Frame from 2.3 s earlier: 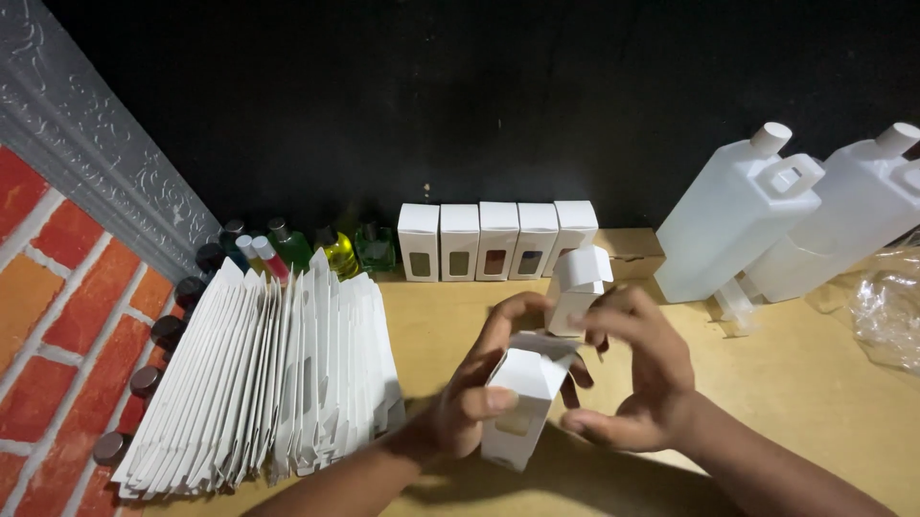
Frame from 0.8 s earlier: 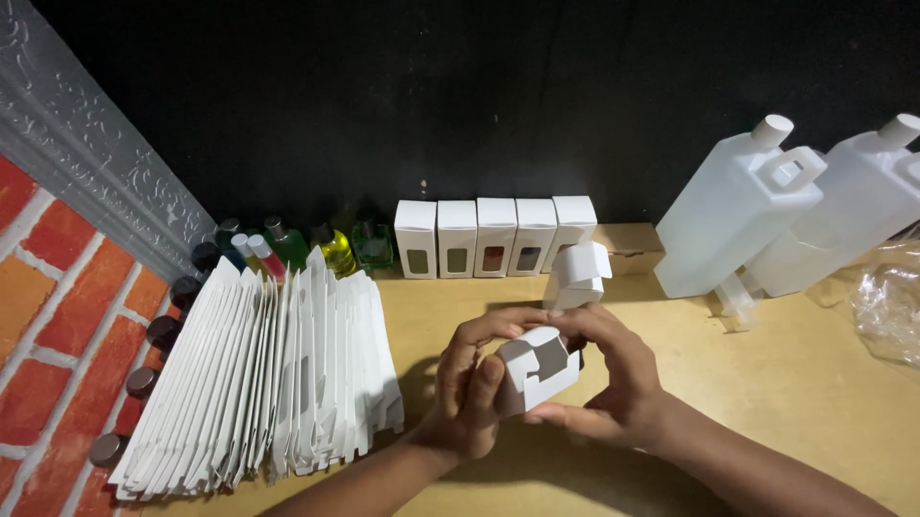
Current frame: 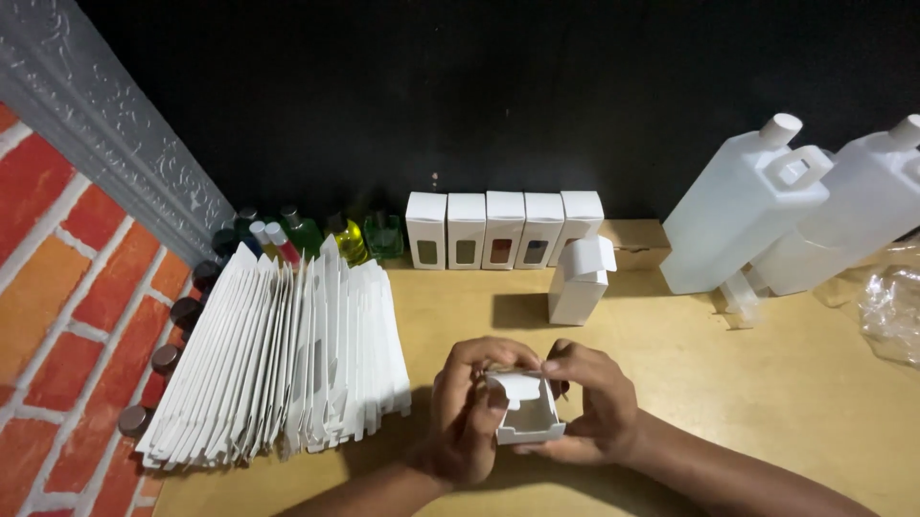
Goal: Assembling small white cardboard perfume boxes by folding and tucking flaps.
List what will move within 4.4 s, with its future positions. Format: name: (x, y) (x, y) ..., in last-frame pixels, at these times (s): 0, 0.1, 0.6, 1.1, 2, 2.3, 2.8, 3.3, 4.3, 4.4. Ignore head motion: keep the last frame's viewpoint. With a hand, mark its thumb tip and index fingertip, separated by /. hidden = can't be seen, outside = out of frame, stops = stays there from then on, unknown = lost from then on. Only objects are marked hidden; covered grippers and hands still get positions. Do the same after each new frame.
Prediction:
white cardboard box with window and round-hole flap: (525, 406) (529, 403) (532, 386) (550, 398) (529, 422) (529, 430) (529, 438) (533, 437) (514, 422) (514, 424)
left hand: (498, 394)/(511, 363) (504, 386)/(507, 352) (496, 419)/(500, 371) (532, 437)/(527, 396) (493, 459)/(511, 423) (492, 476)/(509, 432) (498, 484)/(506, 441) (508, 478)/(504, 440) (496, 419)/(499, 385) (494, 417)/(498, 378)
right hand: (521, 449)/(548, 369) (524, 446)/(550, 367) (531, 426)/(556, 349) (555, 427)/(591, 385) (601, 493)/(555, 426) (565, 424)/(532, 399) (565, 433)/(535, 409) (573, 406)/(546, 386) (552, 409)/(565, 395) (558, 416)/(558, 400)

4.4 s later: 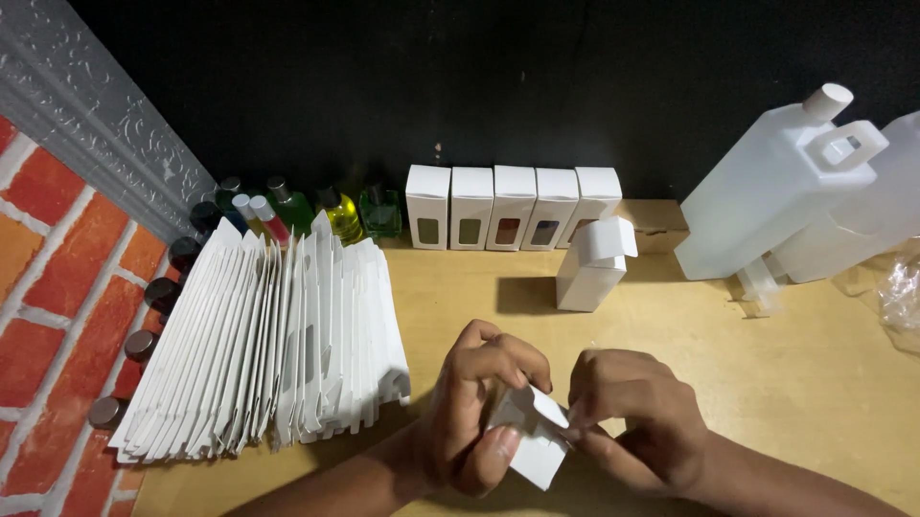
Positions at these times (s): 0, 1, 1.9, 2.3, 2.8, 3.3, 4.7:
white cardboard box with window and round-hole flap: (532, 434) (562, 394) (541, 415) (547, 433) (547, 439) (548, 439) (539, 431)
left hand: (509, 426)/(515, 383) (543, 433)/(535, 375) (533, 447)/(542, 393) (530, 477)/(544, 410) (536, 474)/(542, 413) (524, 472)/(541, 403) (524, 468)/(544, 408)
right hand: (581, 424)/(581, 407) (570, 471)/(613, 422) (552, 464)/(556, 405) (571, 499)/(578, 437) (568, 475)/(604, 472) (602, 495)/(604, 493) (579, 464)/(577, 467)

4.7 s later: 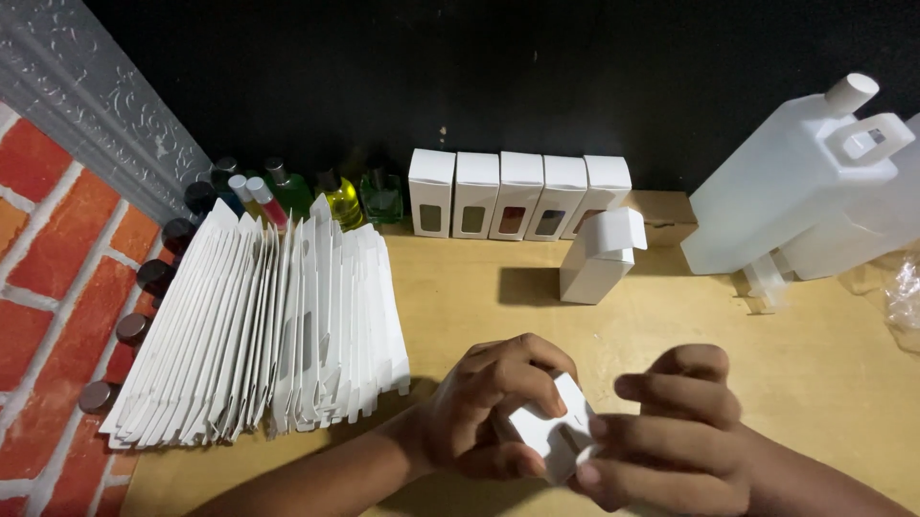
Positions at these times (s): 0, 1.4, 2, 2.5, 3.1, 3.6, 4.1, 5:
white cardboard box with window and round-hole flap: (551, 428) (544, 417) (548, 416) (548, 423) (552, 422) (550, 402) (534, 379) (656, 411)
left hand: (537, 467)/(556, 405) (546, 465)/(550, 378) (550, 467)/(553, 377) (551, 475)/(555, 385) (549, 464)/(561, 385) (539, 434)/(556, 359) (509, 370)/(535, 309) (622, 439)/(716, 235)
right hand: (592, 463)/(589, 466) (561, 476)/(571, 422) (561, 473)/(568, 428) (587, 479)/(577, 438) (584, 475)/(575, 439) (577, 447)/(584, 403) (576, 424)/(591, 367) (652, 480)/(680, 338)

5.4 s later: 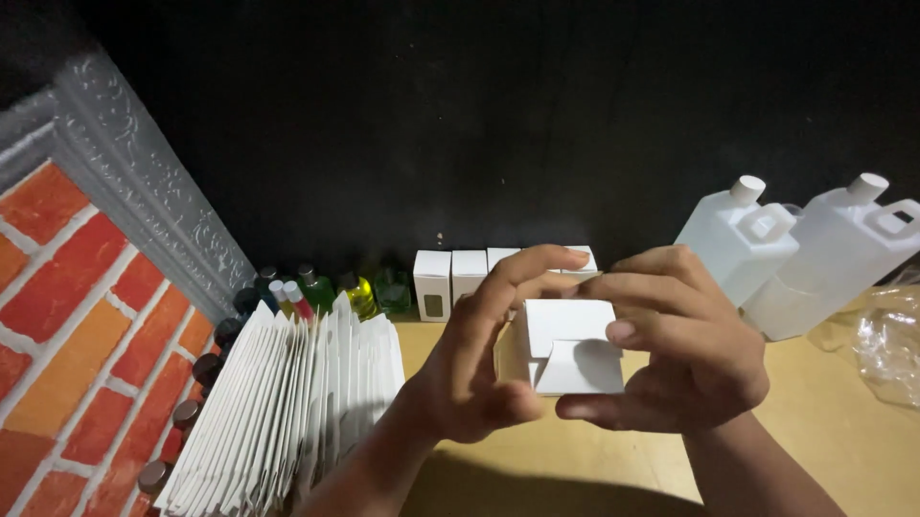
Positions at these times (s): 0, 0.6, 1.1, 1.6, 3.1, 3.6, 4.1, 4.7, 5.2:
white cardboard box with window and round-hole flap: (566, 348) (552, 364) (558, 361) (566, 379) (555, 347) (557, 365) (558, 321) (580, 337) (577, 287)
left hand: (526, 403)/(575, 267) (536, 393)/(574, 291) (540, 391)/(589, 297) (565, 427)/(602, 313) (557, 381)/(578, 281) (549, 406)/(588, 280) (570, 349)/(573, 236) (557, 314)/(564, 229) (579, 362)/(537, 265)
right hand: (561, 408)/(617, 329) (548, 424)/(608, 359) (555, 421)/(626, 366) (590, 418)/(611, 408) (564, 399)/(577, 344) (602, 397)/(595, 322) (558, 369)/(548, 319) (620, 226)/(593, 211) (600, 250)/(570, 238)

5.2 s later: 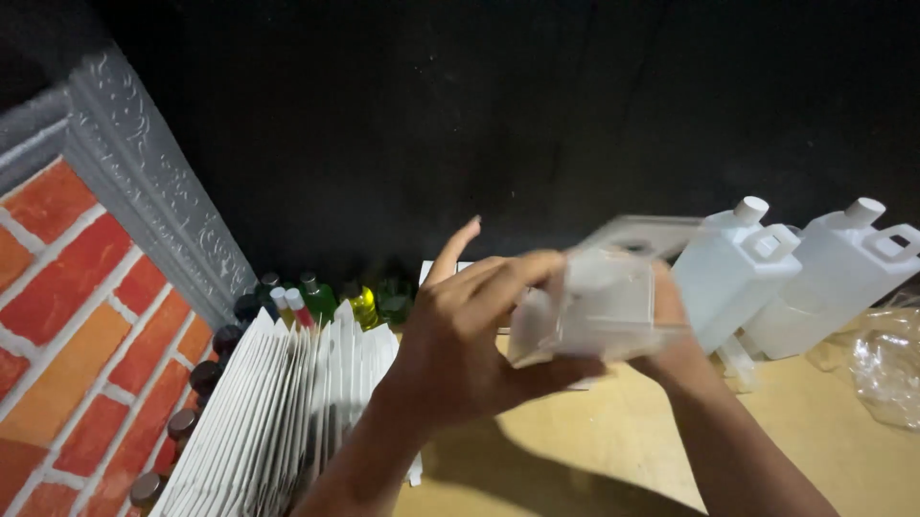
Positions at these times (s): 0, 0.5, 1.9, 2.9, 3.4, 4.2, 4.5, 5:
white cardboard box with window and round-hole flap: (597, 302) (585, 322) (541, 450) (560, 472) (541, 443) (515, 462) (517, 464) (508, 475)
left hand: (604, 377)/(562, 278) (610, 363)/(552, 273) (545, 480)/(520, 426) (546, 486)/(544, 464) (537, 465)/(527, 422) (498, 453)/(521, 420) (505, 454)/(512, 425) (495, 460)/(505, 434)
right hand: (617, 266)/(585, 253) (613, 321)/(600, 280) (567, 474)/(559, 426) (582, 497)/(556, 466) (575, 479)/(575, 420) (548, 486)/(545, 432) (545, 502)/(547, 446) (534, 509)/(521, 474)

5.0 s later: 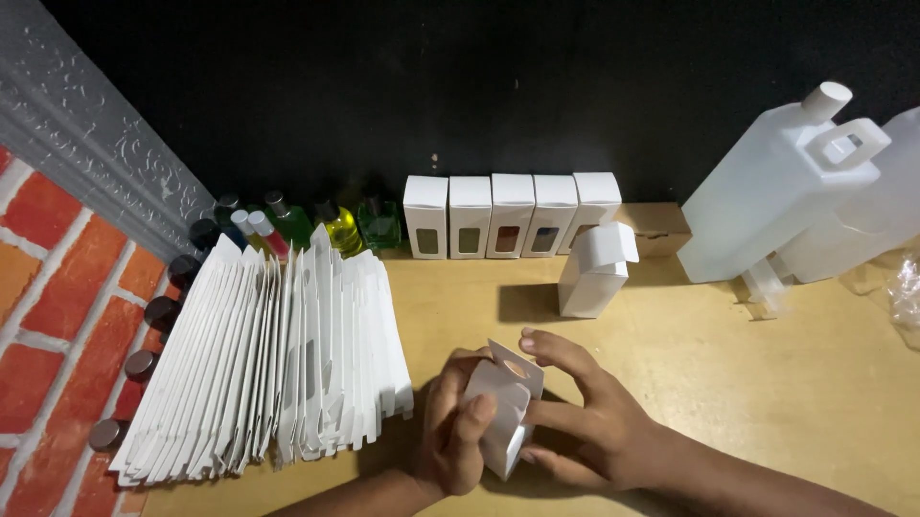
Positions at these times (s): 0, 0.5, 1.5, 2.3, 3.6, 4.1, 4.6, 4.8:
white cardboard box with window and round-hole flap: (502, 414) (504, 404) (576, 364) (581, 385) (677, 280) (642, 271) (652, 266) (657, 262)
white cardboard box with curled open lid: (595, 271) (595, 271) (595, 271) (595, 271) (595, 271) (607, 262) (632, 259) (629, 256)
left hand: (486, 401)/(499, 368) (488, 397)/(486, 343) (537, 468)/(532, 358) (561, 465)/(546, 350) (558, 378)/(538, 309) (571, 308)/(555, 246) (580, 310)/(566, 254) (580, 314)/(567, 262)
right hand: (529, 448)/(516, 413) (544, 454)/(555, 386) (619, 358)/(592, 318) (608, 413)/(602, 326) (664, 318)/(681, 263) (638, 292)/(632, 256) (644, 291)/(650, 261) (646, 288)/(653, 260)

